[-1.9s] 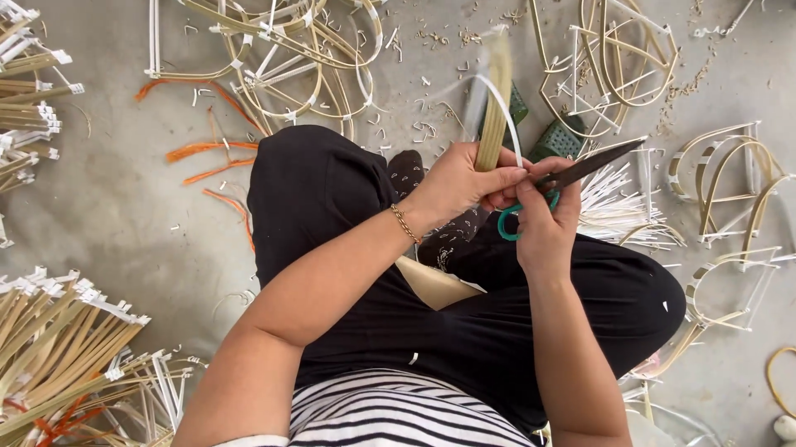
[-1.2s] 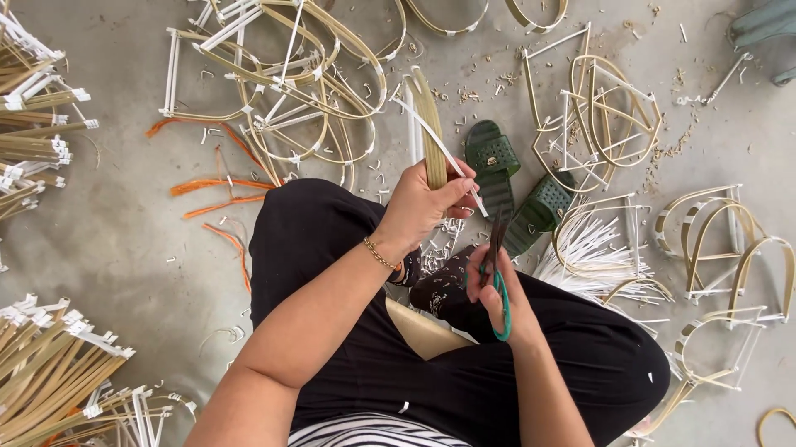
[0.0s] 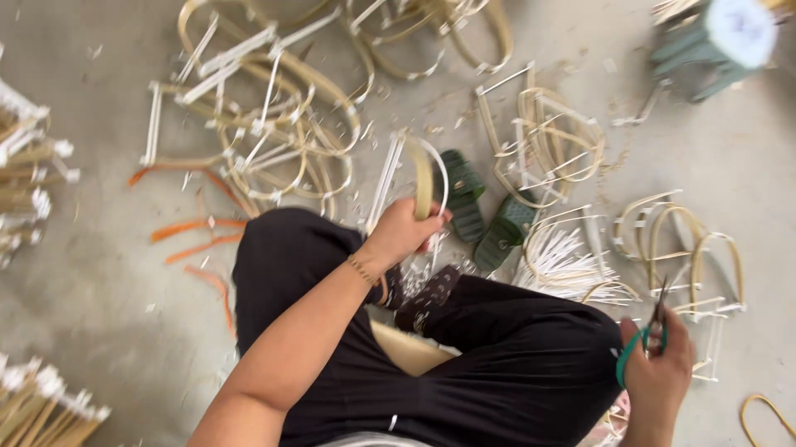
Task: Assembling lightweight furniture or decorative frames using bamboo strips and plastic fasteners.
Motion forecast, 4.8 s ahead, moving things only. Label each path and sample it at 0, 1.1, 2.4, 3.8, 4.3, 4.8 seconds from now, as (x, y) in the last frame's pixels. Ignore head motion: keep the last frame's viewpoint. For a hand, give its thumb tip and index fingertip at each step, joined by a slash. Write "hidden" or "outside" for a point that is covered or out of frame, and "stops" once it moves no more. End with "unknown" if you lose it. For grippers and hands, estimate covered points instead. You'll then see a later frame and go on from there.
U-shaped bamboo frame with white bindings: (410, 186) (537, 275) (474, 322) (454, 308) (471, 314) (470, 315)
long white plastic strip: hidden hidden hidden (523, 410) (518, 238) (483, 225)
left hand: (441, 220)/(447, 220) (520, 331)/(507, 321) (472, 231)/(460, 248) (445, 319)/(458, 285) (453, 329)/(463, 293) (448, 308)/(454, 285)
right hand: (614, 324)/(644, 308) (532, 321)/(522, 304) (641, 418)/(659, 418) (455, 322)/(460, 323) (447, 274)/(448, 282) (494, 229)/(496, 225)

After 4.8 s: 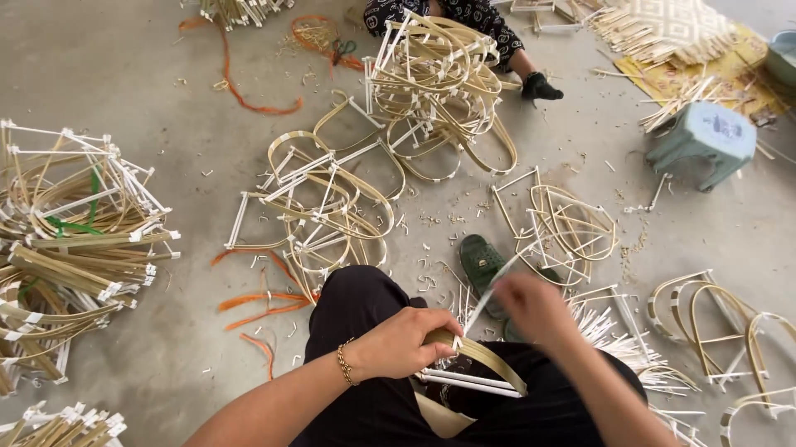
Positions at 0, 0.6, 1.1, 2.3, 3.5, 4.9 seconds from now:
U-shaped bamboo frame with white bindings: (470, 364) (466, 352) (471, 366) (462, 366) (463, 371) (374, 212)
long white plastic strip: (488, 296) (451, 415) (474, 345) (467, 378) (501, 338) (550, 296)
left hand: (451, 356)/(457, 337) (452, 351)/(458, 331) (451, 379)/(457, 351) (446, 380)/(452, 355) (453, 384)/(463, 353) (369, 271)/(380, 270)
right hand: (496, 298)/(500, 295) (457, 389)/(458, 382) (476, 308)/(468, 323) (466, 327)/(466, 332) (469, 334)/(467, 341) (789, 369)/(771, 362)

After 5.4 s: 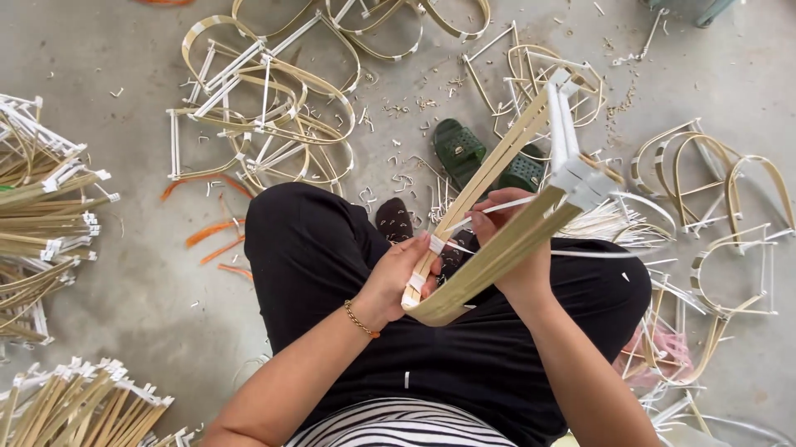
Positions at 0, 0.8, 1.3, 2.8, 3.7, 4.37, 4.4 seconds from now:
U-shaped bamboo frame with white bindings: (510, 199) (484, 191) (487, 183) (488, 165) (488, 174) stops
long white plastic strip: (522, 230) (465, 208) (450, 214) (469, 169) (467, 166) (424, 233) (423, 233)
left hand: (423, 232)/(442, 247) (415, 229)/(433, 244) (414, 224)/(433, 234) (425, 205)/(440, 212) (421, 209)/(433, 218) (414, 204)/(435, 212) (415, 204)/(434, 214)
right hand: (475, 214)/(489, 198) (435, 239)/(437, 220) (431, 227)/(427, 212) (436, 202)/(439, 189) (427, 215)/(429, 202) (414, 239)/(420, 222) (413, 240)/(419, 221)

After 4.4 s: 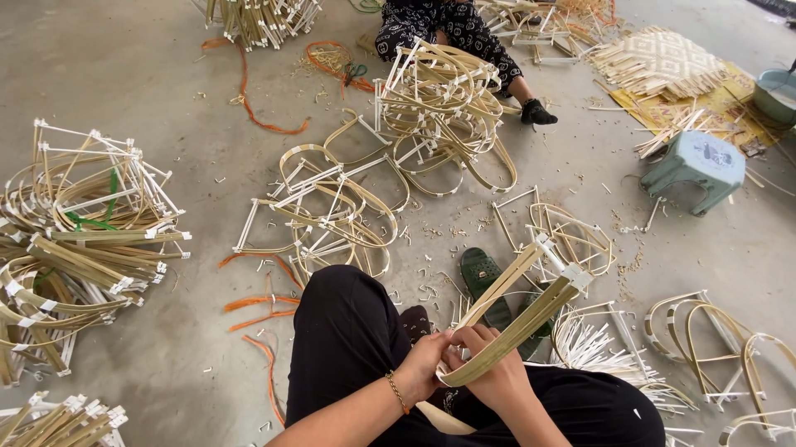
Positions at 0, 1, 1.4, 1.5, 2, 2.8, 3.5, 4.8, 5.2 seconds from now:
U-shaped bamboo frame with white bindings: (512, 310) (504, 312) (503, 325) (503, 331) (502, 331) (438, 231) (451, 266) (507, 285) (500, 307)
long white plastic strip: (458, 351) (537, 364) (547, 377) (553, 381) (568, 390) (539, 423) outside outside outside
left hand: (449, 330)/(465, 342) (447, 337)/(457, 347) (451, 345)/(459, 358) (452, 350)/(461, 362) (453, 351)/(461, 364) (411, 275)/(423, 281) (460, 320)/(472, 327) (570, 366)/(576, 379) (566, 382)/(568, 389)
right hand: (449, 355)/(456, 340) (453, 373)/(452, 363) (453, 381)/(455, 374) (451, 384)/(455, 379) (452, 391)/(451, 376) unknown

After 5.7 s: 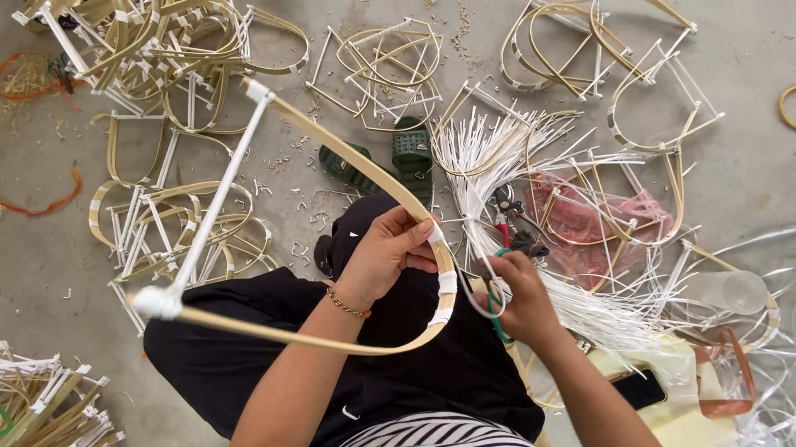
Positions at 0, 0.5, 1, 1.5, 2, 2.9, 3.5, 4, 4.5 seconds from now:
U-shaped bamboo frame with white bindings: (305, 230) (312, 224) (342, 207) (430, 153) (410, 242) (413, 237) (410, 238) (382, 203) (146, 245)
green-handled scissors: (495, 296) (480, 300) (501, 266) (540, 294) stops
left hand: (426, 223)/(439, 221) (420, 226)/(433, 226) (415, 226)/(425, 218) (338, 249)/(330, 222) (290, 270)/(264, 247) (289, 265)/(279, 245) (233, 239)/(271, 232) (203, 263)/(207, 243) (189, 266)/(145, 241)
right hand: (472, 295)/(482, 262) (457, 301)/(467, 263) (483, 271)/(496, 249) (485, 220)/(478, 179) (425, 244)/(414, 215) (422, 270)/(424, 217) (428, 276)/(413, 244) (409, 202)/(384, 194) (496, 190)/(497, 162)

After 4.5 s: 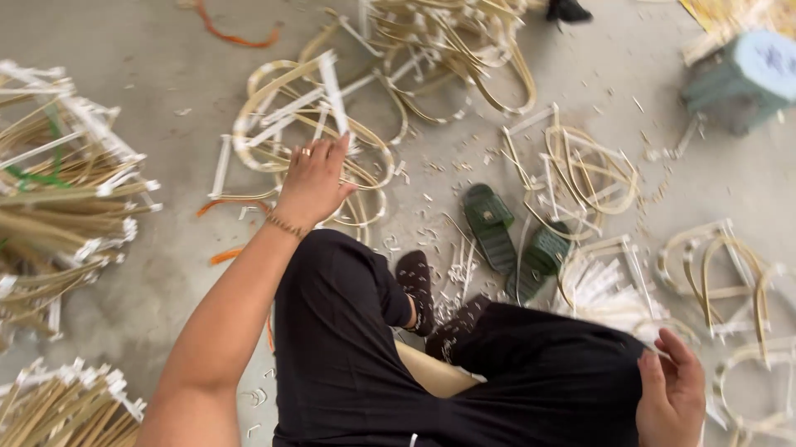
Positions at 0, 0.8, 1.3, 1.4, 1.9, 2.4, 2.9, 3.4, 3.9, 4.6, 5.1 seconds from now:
U-shaped bamboo frame with white bindings: (296, 114) (312, 139) stops
thin bamboo arch with white crossbar: (603, 273) (603, 273) (623, 267) (624, 262) (571, 239) (710, 266) (607, 274) (600, 292) (666, 288) outside outside
thin bamboo arch with white crossbar: hidden hidden hidden hidden (613, 273) (613, 273) (613, 273) (602, 291) (670, 290) outside outside
left hand: (359, 184)/(351, 138) (414, 294)/(424, 267) (419, 291)/(426, 266) (422, 290)/(429, 265) (472, 235)/(483, 236) (443, 274)/(440, 258) (413, 305)/(411, 286) (422, 311)/(418, 291) (430, 301)/(430, 281) (521, 367)/(544, 314) (436, 351)/(474, 322)
right hand: (652, 355)/(667, 334) (549, 316)/(551, 313) (573, 296)/(571, 297) (598, 291)/(594, 289) (526, 353)/(516, 331) (644, 315)/(645, 297) (553, 296)/(561, 288) (535, 312)/(550, 309) (668, 315)/(659, 319) outside outside/(632, 433)

